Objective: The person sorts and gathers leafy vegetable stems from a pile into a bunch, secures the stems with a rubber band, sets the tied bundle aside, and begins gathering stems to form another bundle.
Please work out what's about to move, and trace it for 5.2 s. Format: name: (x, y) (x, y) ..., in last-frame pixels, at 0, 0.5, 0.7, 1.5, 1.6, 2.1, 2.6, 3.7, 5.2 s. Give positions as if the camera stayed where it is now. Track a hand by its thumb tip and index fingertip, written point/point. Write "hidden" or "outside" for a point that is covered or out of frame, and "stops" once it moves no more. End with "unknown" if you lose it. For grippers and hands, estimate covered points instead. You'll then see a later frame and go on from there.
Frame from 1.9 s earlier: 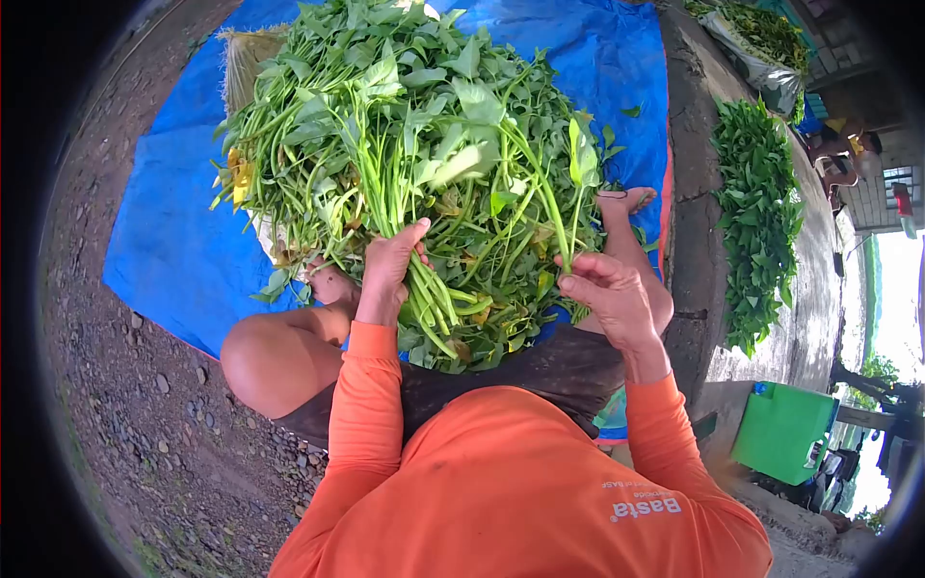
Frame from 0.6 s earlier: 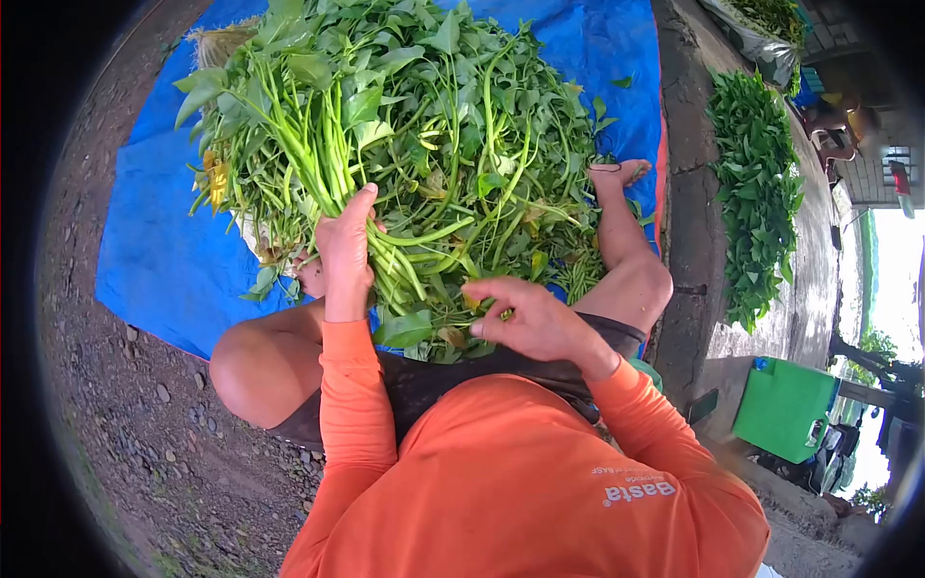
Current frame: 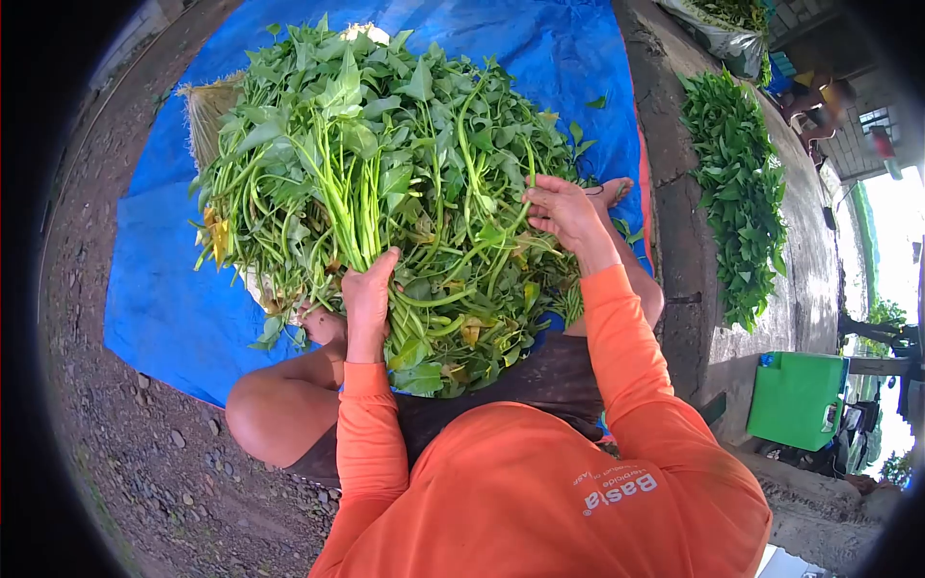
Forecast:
bunch of leafy green stems: (356, 217) (369, 237) (364, 235) (480, 220) (486, 242) (434, 238) (428, 217) (327, 228) (331, 222)
leafy green stem: (529, 188) (439, 160) (380, 225) hidden hidden hidden hidden hidden hidden
left hand: (393, 250)/(391, 251) (406, 250)/(404, 254) (393, 256)/(398, 254) (373, 321)/(422, 182) (404, 357)/(475, 188) (374, 288)/(383, 238) (469, 243)/(449, 232) (342, 237)/(339, 248) (359, 235)/(358, 248)
right hand: (527, 193)/(529, 181) (449, 195)/(463, 166) (393, 247)/(400, 229) (549, 160)/(532, 124) (531, 169)/(528, 128) (452, 303)/(474, 103) (461, 199)/(437, 189) (443, 340)/(428, 341) (486, 262)/(487, 240)

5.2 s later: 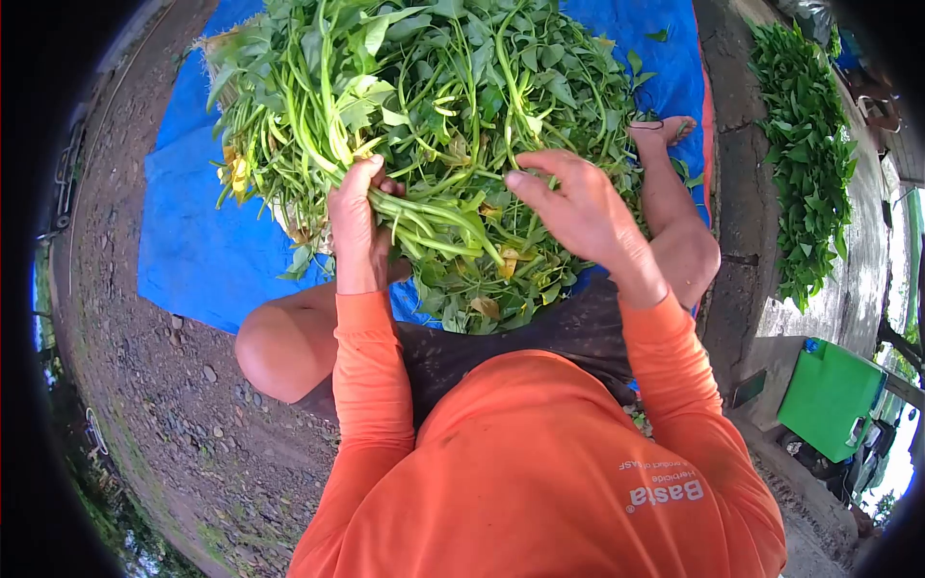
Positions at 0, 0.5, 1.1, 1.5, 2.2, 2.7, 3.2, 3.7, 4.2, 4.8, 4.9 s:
bunch of leafy green stems: (340, 144) (370, 140) (372, 141) (406, 156) (365, 154) (381, 146) (387, 147) (398, 159) (409, 152) (328, 157) (332, 154)
curved leafy green stem: (507, 75) (505, 57) (506, 13) (407, 145) hidden hidden hidden hidden hidden hidden hidden
leafy green stem: hidden hidden hidden hidden (514, 106) (554, 88) (526, 70) (453, 121) (406, 143) hidden hidden
left hand: (373, 156)/(372, 171) (407, 152)/(406, 164) (413, 159)/(409, 165) (419, 169)/(440, 182) (398, 174)/(397, 184) (415, 174)/(413, 186) (423, 173)/(421, 180) (426, 165)/(427, 176) (443, 178)/(440, 177) (347, 165)/(354, 175) (351, 164)/(358, 174)
right hand: (517, 188)/(523, 162) (511, 76)/(519, 73) (541, 93)/(550, 81) (454, 200)/(461, 194) (514, 144)/(516, 144) (550, 100)/(546, 89) (538, 157)/(542, 128) (499, 190)/(491, 158) (461, 224)/(454, 197) (470, 149)/(480, 145) (466, 146)/(480, 144)

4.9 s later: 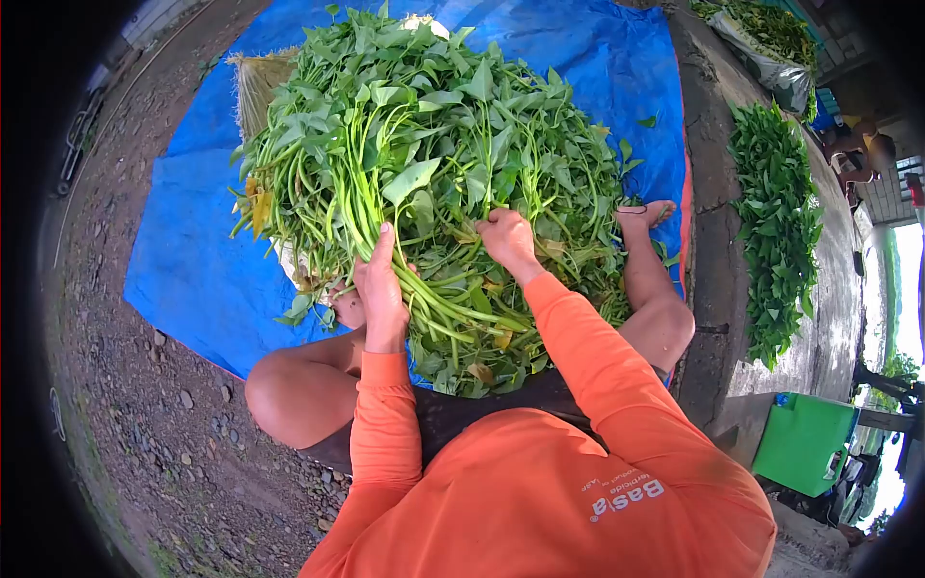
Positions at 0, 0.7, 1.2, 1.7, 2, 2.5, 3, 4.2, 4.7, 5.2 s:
bunch of leafy green stems: (367, 214) (393, 205) (400, 212) (428, 225) (411, 225) (421, 213) (419, 217) (422, 226) (398, 218) (400, 210)
leafy green stem: (487, 185) (510, 143) (532, 160) (439, 217) hidden hidden hidden hidden hidden hidden
left hand: (386, 228)/(387, 237) (419, 226)/(418, 233) (435, 230)/(421, 228) (454, 245)/(455, 245) (443, 247)/(433, 242) (452, 246)/(443, 245) (451, 246)/(444, 245) (450, 242)/(444, 243) (432, 239)/(427, 238) (425, 229)/(428, 235)
right hand: (480, 224)/(491, 223) (527, 228)/(533, 206) (559, 225)/(559, 202) (463, 278)/(466, 265) (469, 273)/(462, 262) (530, 226)/(537, 222) (554, 226)/(572, 196) (462, 268)/(462, 266) (497, 308)/(502, 313) (531, 262)/(528, 249)

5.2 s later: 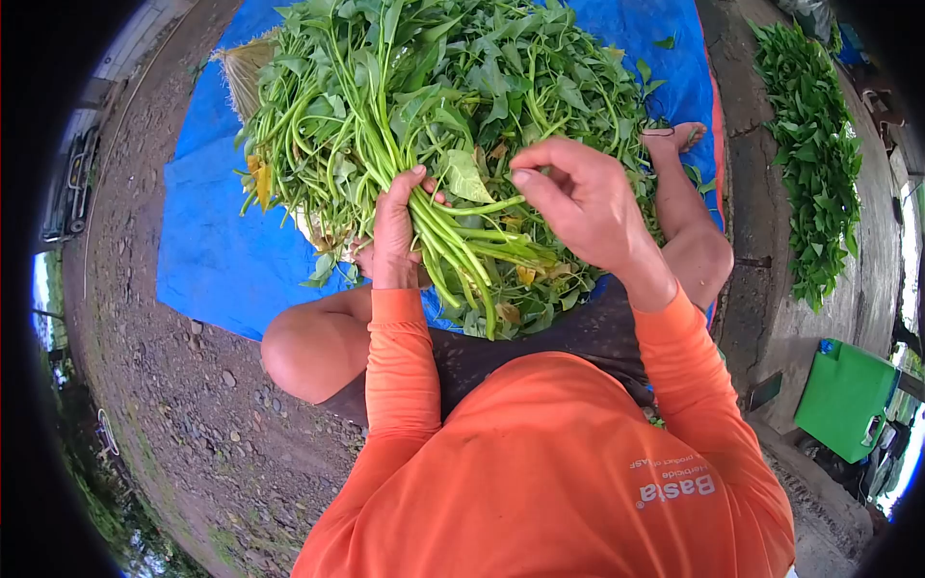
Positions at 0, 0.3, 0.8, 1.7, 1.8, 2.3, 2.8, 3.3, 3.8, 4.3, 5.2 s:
bunch of leafy green stems: (387, 152) (403, 160) (362, 161) (382, 147) (376, 148) (377, 149) (396, 155) (434, 167) (425, 165) (433, 162) (408, 159)
leafy green stem: hidden hidden (525, 102) (531, 74) (543, 71) (582, 9) (485, 56) (432, 159) hidden hidden hidden
left hand: (417, 166)/(423, 172) (435, 174)/(441, 183) (397, 165)/(397, 172) (415, 163)/(413, 169) (411, 164)/(411, 170) (413, 166)/(410, 173) (434, 165)/(433, 171) (472, 190)/(462, 184) (462, 186)/(449, 177) (472, 192)/(455, 180) (444, 174)/(442, 178)
right hand: (523, 182)/(520, 168) (471, 219)/(468, 211) (555, 276)/(552, 268) (539, 115)/(549, 103) (548, 108)/(559, 94) (591, 60)/(588, 52) (531, 146)/(531, 126) (480, 228)/(477, 214) (531, 223)/(542, 222) (447, 155)/(466, 170) (579, 183)/(573, 174)

